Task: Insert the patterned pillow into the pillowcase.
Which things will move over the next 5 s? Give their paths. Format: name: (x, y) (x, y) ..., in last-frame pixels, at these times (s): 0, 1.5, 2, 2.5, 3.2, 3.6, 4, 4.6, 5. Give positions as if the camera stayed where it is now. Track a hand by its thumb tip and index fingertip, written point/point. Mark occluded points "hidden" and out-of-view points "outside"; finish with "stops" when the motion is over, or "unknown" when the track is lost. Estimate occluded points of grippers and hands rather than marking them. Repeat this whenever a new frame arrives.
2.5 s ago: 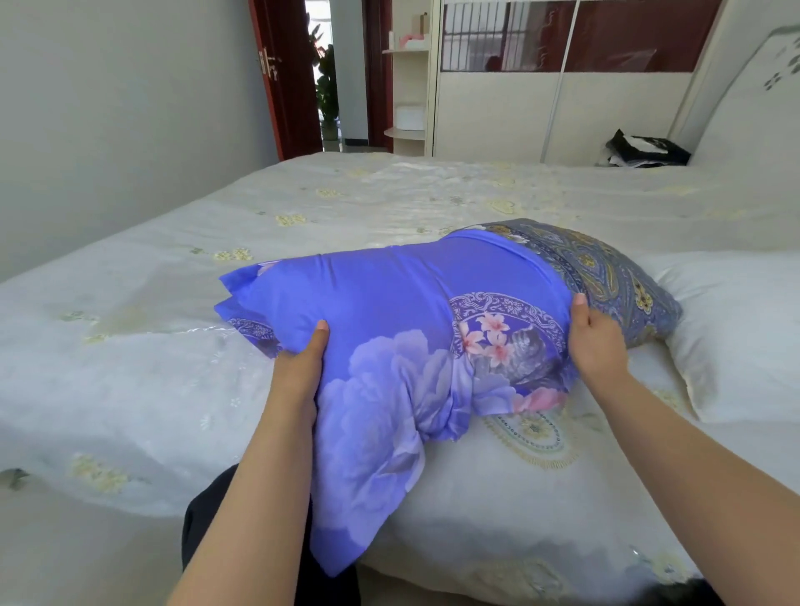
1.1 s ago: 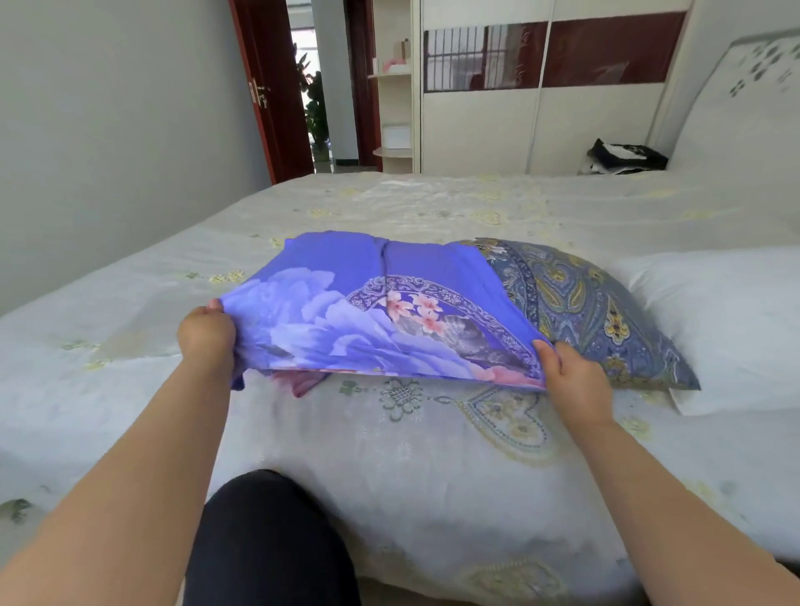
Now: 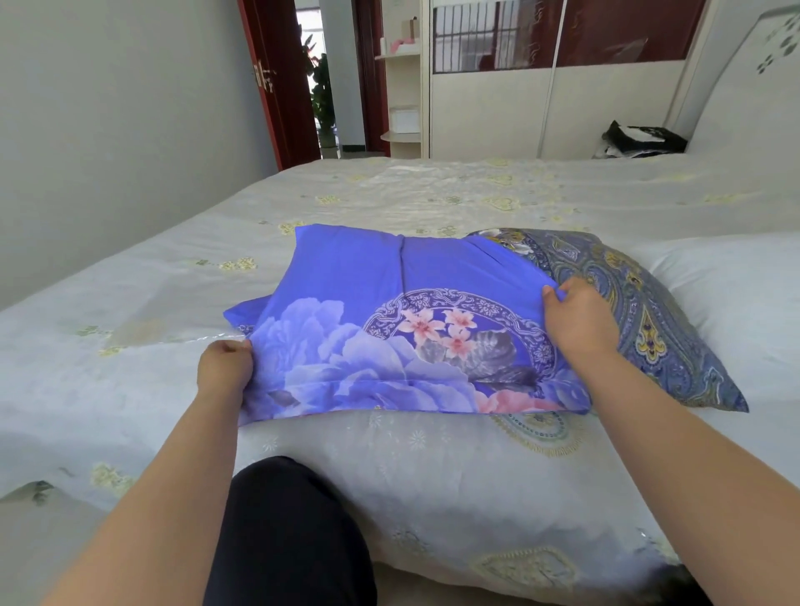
blue floral pillowcase: (398, 325) (411, 347) (423, 373) (421, 342) (433, 321) (445, 329) (443, 326) (443, 325) (453, 327)
paisley and brown patterned pillow: (619, 312) (605, 226) (624, 209) (681, 215) (707, 309) (722, 324) (713, 310) (699, 260) (703, 334)
left hand: (240, 342)/(246, 350) (273, 197)/(300, 217) (248, 196)/(269, 236) (174, 181)/(212, 195) (230, 206)/(256, 209) (221, 215)/(234, 223) (247, 231)/(285, 241) (263, 277)/(282, 292) (270, 269)/(293, 273)
right hand: (549, 287)/(558, 296) (477, 211)/(496, 221) (474, 229)/(493, 240) (533, 175)/(517, 181) (591, 176)/(589, 174) (624, 184)/(647, 183) (581, 216)/(600, 235) (600, 255)/(613, 277) (593, 200)/(613, 173)

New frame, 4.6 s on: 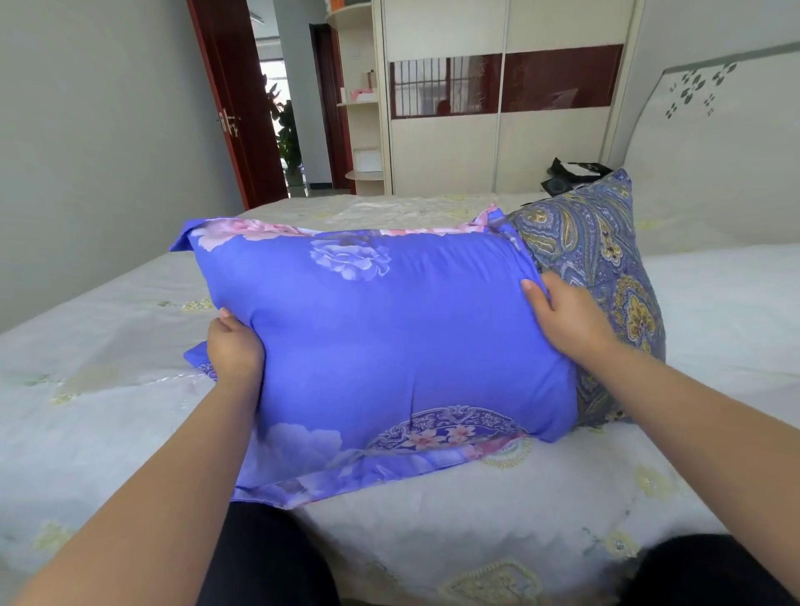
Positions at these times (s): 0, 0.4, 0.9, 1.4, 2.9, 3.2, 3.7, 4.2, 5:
blue floral pillowcase: (394, 350) (402, 352) (399, 352) (343, 262) (336, 388) (336, 393) (335, 380) (359, 361) (425, 296)
paisley and brown patterned pillow: (600, 281) (609, 344) (599, 296) (583, 236) (571, 370) (565, 363) (573, 392) (586, 399) (546, 347)
left hand: (222, 315)/(241, 329) (227, 307)/(251, 310) (283, 287)/(278, 271) (220, 270)/(194, 238) (496, 398)/(493, 391) (484, 399)/(478, 383) (402, 429)/(370, 397) (348, 410)/(345, 381) (473, 405)/(450, 320)
right hand: (524, 280)/(538, 299) (514, 234)/(530, 211) (456, 257)/(495, 245) (424, 283)/(449, 266) (497, 322)/(510, 305) (430, 361)/(476, 333) (491, 364)/(497, 356) (524, 363)/(533, 351) (471, 352)/(452, 369)

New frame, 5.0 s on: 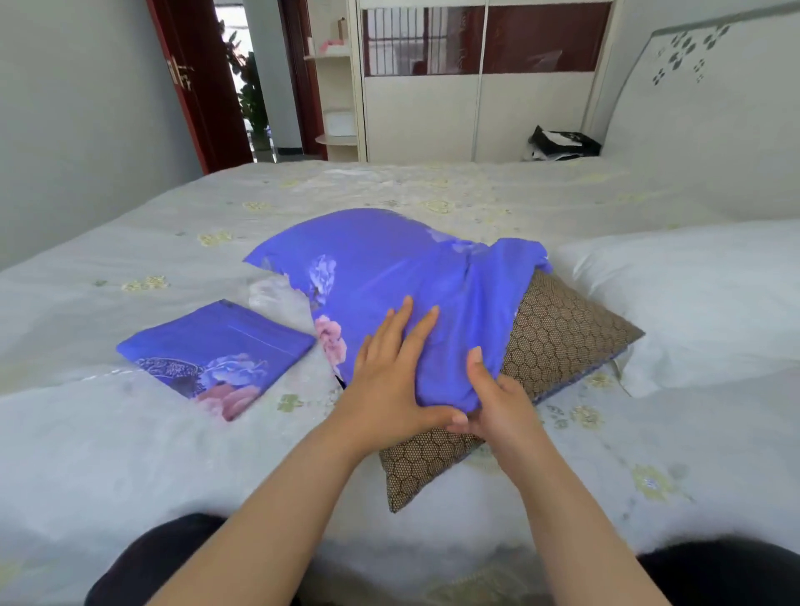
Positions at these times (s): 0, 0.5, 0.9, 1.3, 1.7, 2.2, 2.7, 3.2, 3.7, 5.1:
blue floral pillowcase: (406, 281) (411, 315) (442, 334) (410, 306) (389, 318) (382, 331) (355, 300) (429, 254) (405, 271) (400, 339)
paisley and brown patterned pillow: (550, 344) (546, 375) (436, 482) (404, 403) (306, 419) (373, 421) (443, 424) (408, 468) (425, 465) hidden
left hand: (463, 413)/(437, 310) (446, 434)/(439, 438) (425, 447)/(381, 399) (302, 310)/(295, 293) (246, 366)/(256, 348) (302, 449)/(305, 427) (387, 406)/(375, 380) (407, 429)/(389, 395) (434, 412)/(383, 425) (264, 440)/(276, 423)
right hand: (461, 350)/(439, 370) (499, 277)/(488, 283) (586, 386)/(588, 409) (489, 376)/(480, 378) (505, 379)/(509, 376) (512, 342)/(586, 309) (467, 331)/(453, 323) (424, 464)/(442, 429) (449, 441)/(479, 432) (455, 377)/(463, 342)

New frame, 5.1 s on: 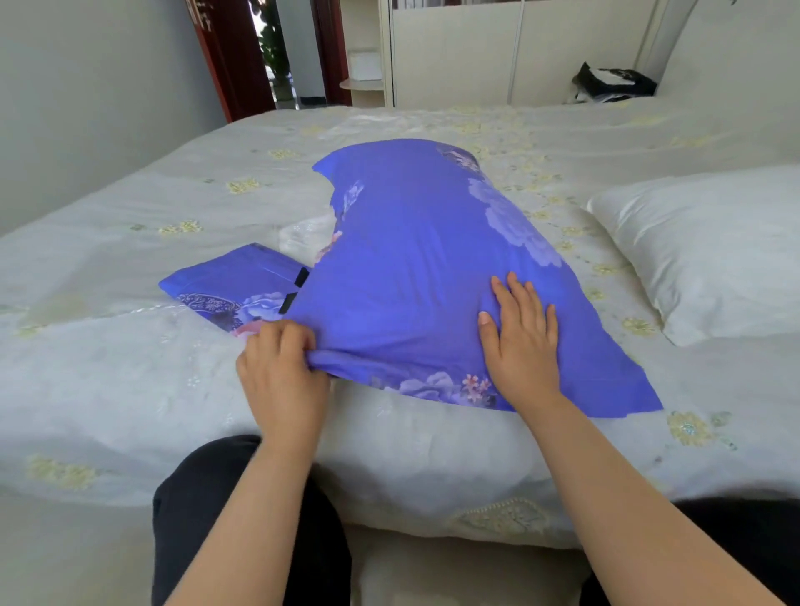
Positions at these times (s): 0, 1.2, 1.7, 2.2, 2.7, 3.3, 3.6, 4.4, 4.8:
blue floral pillowcase: (431, 275) (424, 270) (509, 241) (415, 210) (387, 150) (406, 136) (456, 195) (458, 203) (466, 206)
paisley and brown patterned pillow: hidden hidden hidden (455, 241) (371, 274) (425, 265) (460, 315) (472, 325) (471, 335)
left hand: (298, 367)/(309, 352) (408, 365)/(356, 308) (444, 318)/(425, 296) (338, 293)/(310, 230) (287, 289)/(287, 266) (332, 329)/(327, 320) (356, 389)/(359, 337) (429, 251)/(417, 250) (441, 262)/(419, 232)
right hand: (486, 315)/(495, 281) (510, 323)/(554, 296) (561, 257)/(559, 243) (364, 286)/(379, 224) (401, 338)/(408, 353) (512, 306)/(523, 292) (549, 321)/(580, 303) (512, 247)/(524, 236) (576, 254)/(565, 245)

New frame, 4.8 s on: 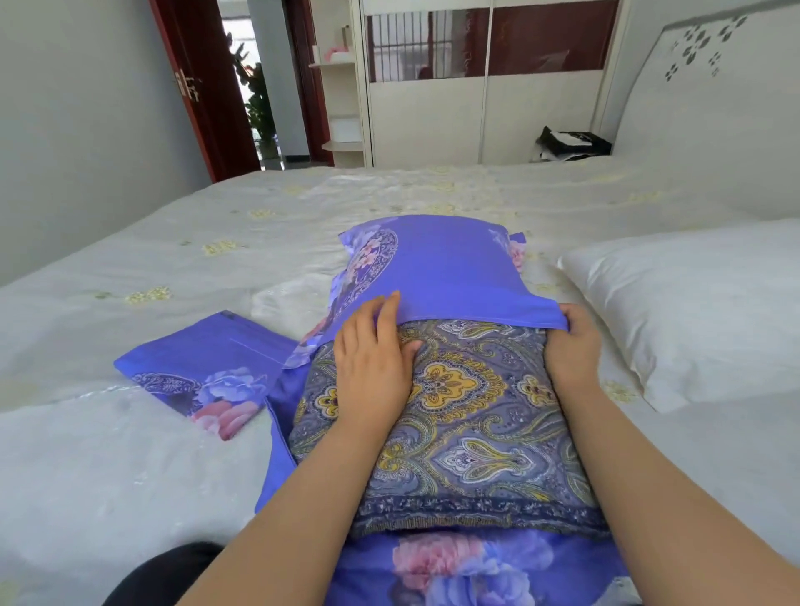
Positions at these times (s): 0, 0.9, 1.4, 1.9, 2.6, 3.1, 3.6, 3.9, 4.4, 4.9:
blue floral pillowcase: (438, 277) (426, 284) (405, 283) (379, 264) (371, 271) (374, 263) (421, 416) (420, 411) (426, 405) (396, 392)
paisley and brown patterned pillow: (450, 412) (452, 442) (444, 433) (411, 366) (420, 362) (419, 334) (424, 312) (423, 306) (409, 301) (373, 301)
left hand: (414, 337)/(391, 306) (364, 336)/(356, 376) (344, 334)/(339, 383) (350, 351)/(364, 327) (303, 359)/(296, 381) (302, 341)/(336, 364) (360, 396)/(350, 378) (355, 374)/(356, 367) (371, 359)/(355, 354) (535, 413)/(505, 444)
right hand: (551, 322)/(540, 313) (548, 358)/(561, 377) (533, 338)/(549, 366) (472, 325)/(436, 302) (356, 515)/(353, 392) (392, 354)/(397, 337) (407, 288)/(414, 284) (405, 278)/(410, 274) (384, 273)/(399, 267) (349, 270)/(355, 269)

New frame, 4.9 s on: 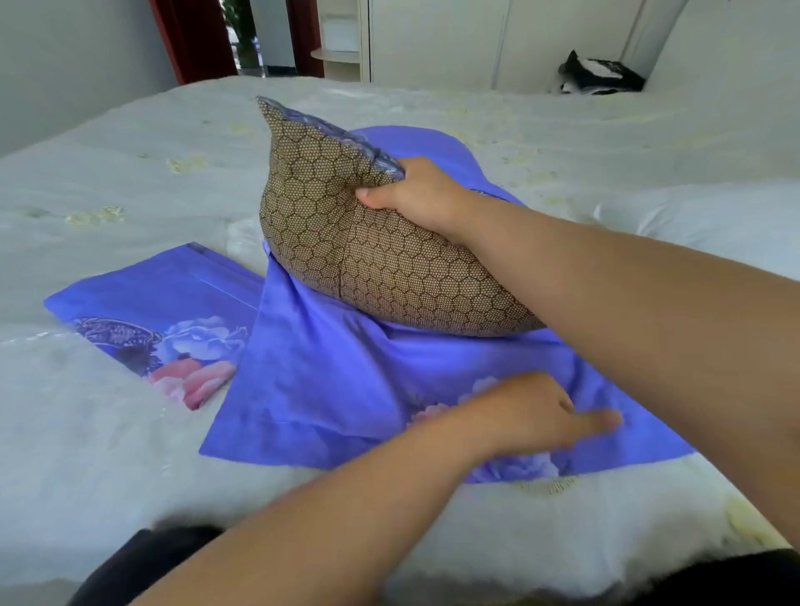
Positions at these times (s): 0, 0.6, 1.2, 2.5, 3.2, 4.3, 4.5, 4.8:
blue floral pillowcase: (412, 362) (435, 363) (448, 361) (416, 382) (422, 159) (438, 355) (442, 358) (476, 339)
paisley and brown patterned pillow: (388, 244) (443, 229) (443, 264) (491, 269) (511, 292) (471, 214) (461, 215) (474, 202)
left hand: (596, 403)/(553, 438) (382, 321)/(363, 278) (413, 348)/(417, 332) (400, 331)/(383, 325) (420, 348)/(459, 256) (464, 246)/(450, 195) (467, 243)/(443, 201) (492, 255)/(440, 233)
right hand: (358, 199)/(365, 198) (420, 180)/(421, 176) (415, 244)/(429, 221) (479, 325)/(439, 291) (588, 265)/(590, 305) (482, 327)/(482, 292) (504, 314)/(500, 306) (535, 263)/(525, 243)

